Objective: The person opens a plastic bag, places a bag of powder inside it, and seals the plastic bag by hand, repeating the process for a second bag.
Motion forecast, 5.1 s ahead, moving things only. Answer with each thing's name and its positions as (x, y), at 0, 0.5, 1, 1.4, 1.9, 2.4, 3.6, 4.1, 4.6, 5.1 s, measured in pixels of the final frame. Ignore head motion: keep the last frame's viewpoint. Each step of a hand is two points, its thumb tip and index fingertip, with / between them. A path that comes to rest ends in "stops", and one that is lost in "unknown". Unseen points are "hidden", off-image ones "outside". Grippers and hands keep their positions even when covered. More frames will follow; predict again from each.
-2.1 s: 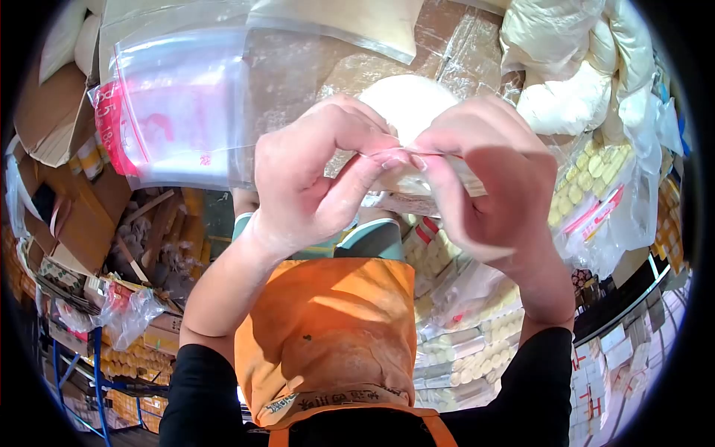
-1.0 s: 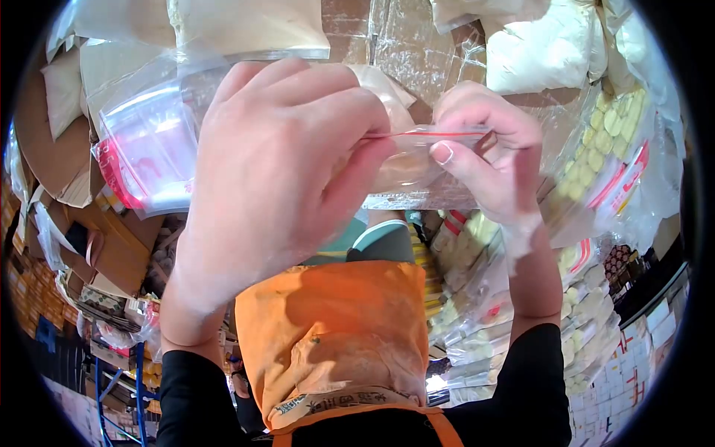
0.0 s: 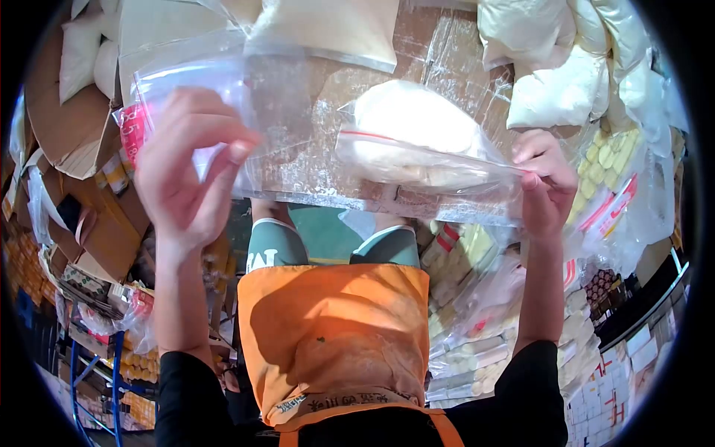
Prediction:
zip bag packed with white powder: (419, 136) (515, 189) hidden outside outside outside hidden hidden hidden hidden
clear plastic zip bag: (195, 84) (195, 84) (195, 84) (195, 84) (195, 84) (195, 84) (195, 84) (195, 84) (161, 167) (217, 321)
left hand: (288, 154)/(274, 121) (379, 75)/(386, 56) (472, 410)/(472, 357) (505, 417)/(529, 372) (515, 421)/(527, 382) (344, 371)/(380, 344) unknown
right hand: (518, 184)/(514, 166) (487, 118)/(476, 84) (585, 363)/(535, 351) (614, 340)/(588, 327) (603, 380)/(582, 359) (464, 391)/(442, 349) unknown

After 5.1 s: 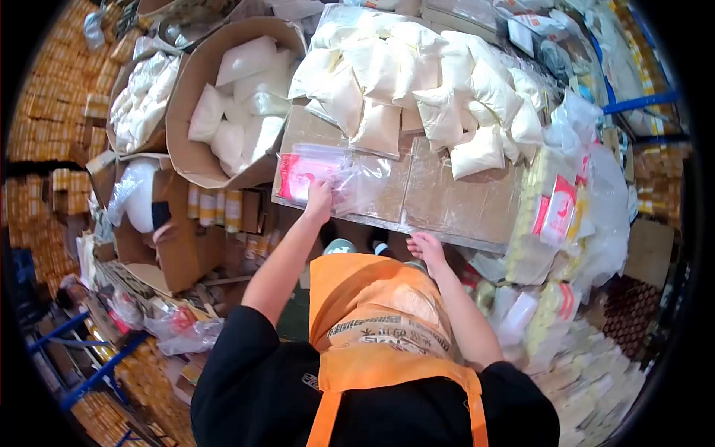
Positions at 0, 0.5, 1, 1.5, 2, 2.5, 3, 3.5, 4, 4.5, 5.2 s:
clear plastic zip bag: (349, 183) (286, 218) (261, 261) (378, 315) (486, 324) (527, 306) (516, 310) (484, 306) (418, 269) (308, 247) (290, 253)
left hand: (335, 176)/(342, 177) (264, 229)/(273, 241) (293, 295)/(278, 267) (382, 298)/(387, 297) (498, 318)/(491, 319) (521, 315)/(517, 316) (517, 307)/(510, 309) (492, 295)/(483, 299) (414, 291)/(415, 290) (342, 276)/(342, 268) (307, 271)/(311, 271)
right hand: (414, 234)/(409, 233) (305, 229)/(302, 227) (286, 264)/(293, 270) (392, 304)/(391, 302) (499, 333)/(496, 323) (523, 334)/(523, 320) (522, 334)/(520, 319) (494, 326)/(489, 312) (420, 302)/(412, 287) (358, 293)/(353, 283) (321, 286)/(328, 284)

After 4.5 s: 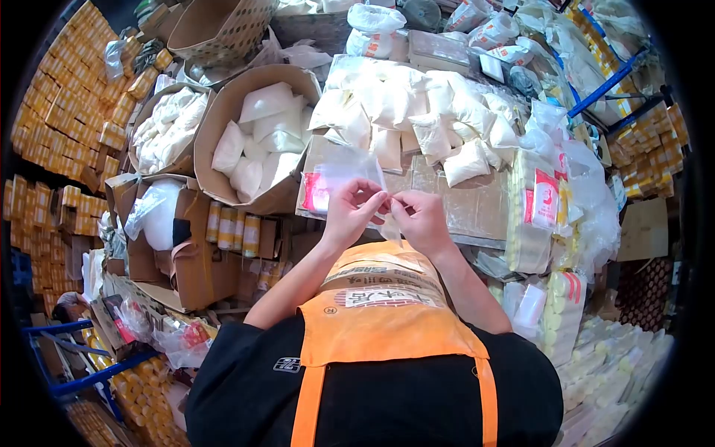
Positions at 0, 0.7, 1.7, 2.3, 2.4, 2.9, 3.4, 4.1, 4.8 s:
clear plastic zip bag: (357, 174) (340, 190) (362, 218) (376, 228) (378, 228) (385, 232) (394, 228) (392, 215) (446, 189)
left hand: (382, 190)/(381, 188) (355, 197)/(357, 200) (360, 216)/(362, 220) (368, 206)/(370, 221) (369, 205)/(371, 221) (386, 214)/(385, 233) (400, 212)/(398, 226) (378, 180)/(377, 175) (445, 182)/(444, 171)
right hand: (395, 199)/(390, 197) (365, 208)/(370, 209) (370, 220)/(370, 219) (372, 228)/(377, 225) (372, 230)/(379, 230) (395, 233)/(388, 247) (410, 225)/(411, 228) (432, 228)/(443, 219) (440, 188)/(434, 179)

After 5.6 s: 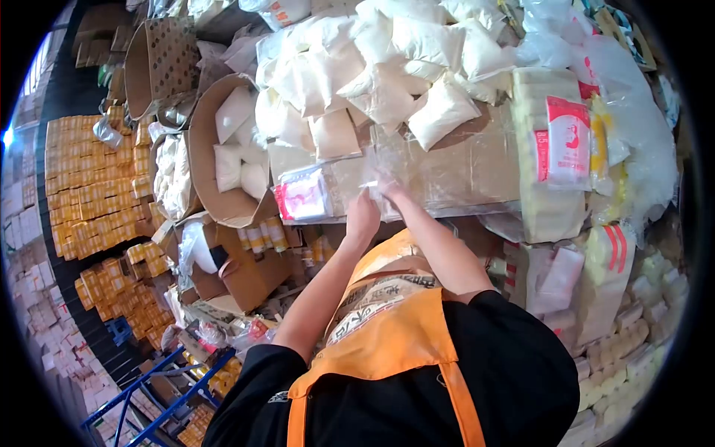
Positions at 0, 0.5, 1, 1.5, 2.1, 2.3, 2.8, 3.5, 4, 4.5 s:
clear plastic zip bag: (380, 179) (381, 174) (304, 200) (346, 284) (348, 253) (357, 236) (347, 217) (336, 225) (295, 215) (297, 191)
bag of white powder: (442, 112) (442, 112) (442, 112) (447, 112) (439, 122) (420, 112) (479, 132) (379, 138) (389, 163) (346, 213)
left hand: (366, 194)/(368, 189) (370, 204)/(375, 204) (298, 219)/(306, 220) (326, 306)/(334, 307) (331, 271)/(340, 269) (342, 245)/(350, 241) (339, 229)/(348, 228) (325, 243)/(334, 240) (296, 217)/(302, 220) (287, 192)/(291, 193)
right hand: (375, 168)/(387, 151) (380, 143)/(391, 127) (381, 163)/(383, 160) (423, 106)/(430, 115) (445, 115)/(448, 117) (432, 103)/(434, 107) (523, 122)/(467, 94) (402, 120)/(369, 107) (409, 152)/(380, 150) (348, 202)/(339, 195)

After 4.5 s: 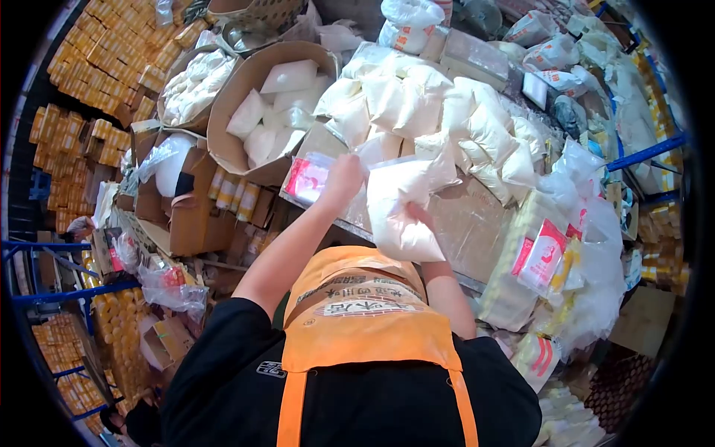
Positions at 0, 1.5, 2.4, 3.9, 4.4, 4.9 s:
clear plastic zip bag: (363, 168) (315, 241) (338, 252) (378, 203) (367, 202) (379, 216)
bag of white powder: (403, 207) (255, 262) (328, 245) (379, 192) (360, 194) (377, 208)
left hand: (356, 162)/(354, 165) (301, 261)/(306, 252) (351, 248)/(354, 246) (366, 191)/(373, 190) (348, 188)/(350, 189) (366, 203)/(365, 204)
right hand: (411, 200)/(397, 192) (316, 242)/(330, 240) (355, 231)/(364, 239) (392, 198)/(404, 197) (392, 198)/(393, 200) (396, 216)/(397, 219)

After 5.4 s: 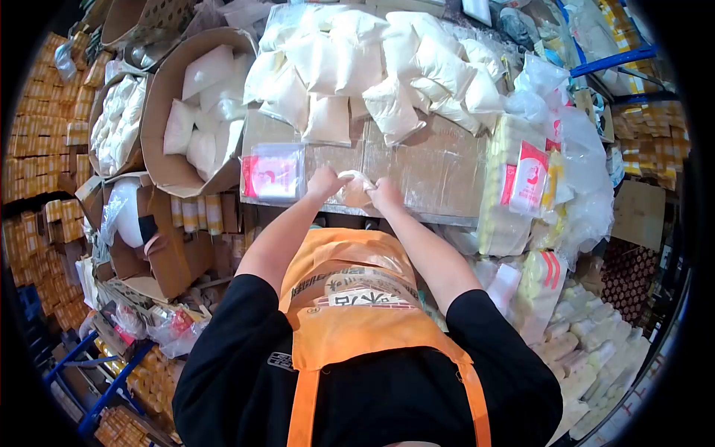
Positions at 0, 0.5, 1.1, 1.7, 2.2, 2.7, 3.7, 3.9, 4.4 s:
clear plastic zip bag: (355, 190) (353, 191) (351, 191) (350, 192) (354, 193) (366, 186) (370, 174) (374, 169) (378, 172)
bag of white powder: (354, 188) (353, 189) (350, 189) (350, 189) (353, 190) (366, 184) (369, 170) (367, 165) (370, 164)
left hand: (348, 178)/(333, 178) (335, 181)/(331, 180) (329, 183)/(328, 182) (331, 193)/(331, 191) (344, 197)/(341, 196) (338, 201)/(342, 195) (366, 178)/(362, 169) (375, 185)/(372, 167) (381, 183)/(382, 169)
right hand: (366, 189)/(376, 189) (375, 191)/(379, 189) (376, 192)/(376, 191) (372, 210)/(370, 200) (372, 208)/(370, 204) (395, 197)/(394, 196) (385, 180)/(384, 177) (386, 177)/(383, 169) (394, 185)/(397, 183)

